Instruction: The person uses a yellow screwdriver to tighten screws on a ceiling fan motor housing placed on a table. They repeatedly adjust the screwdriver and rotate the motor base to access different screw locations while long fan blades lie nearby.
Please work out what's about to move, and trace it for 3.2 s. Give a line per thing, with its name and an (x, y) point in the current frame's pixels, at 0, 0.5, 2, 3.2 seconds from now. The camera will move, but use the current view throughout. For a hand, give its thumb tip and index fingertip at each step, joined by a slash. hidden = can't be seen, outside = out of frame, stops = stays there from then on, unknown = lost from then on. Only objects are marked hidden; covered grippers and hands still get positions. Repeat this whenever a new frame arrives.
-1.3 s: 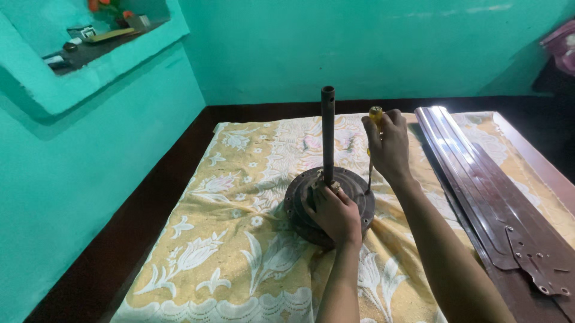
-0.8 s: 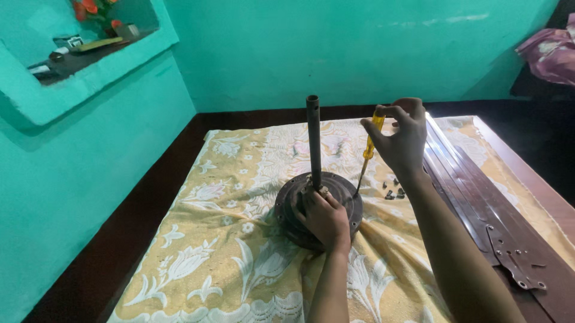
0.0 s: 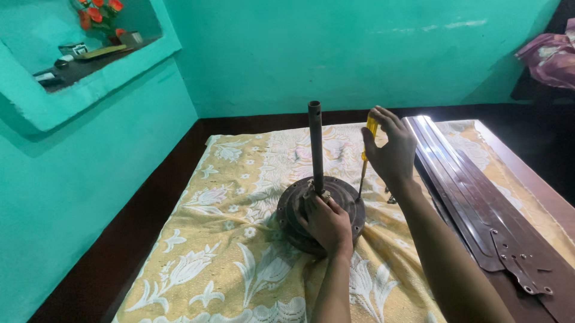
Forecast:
right hand: (367, 127)/(372, 113) (354, 126)/(355, 117) (368, 127)/(374, 113) (369, 123)/(373, 111)

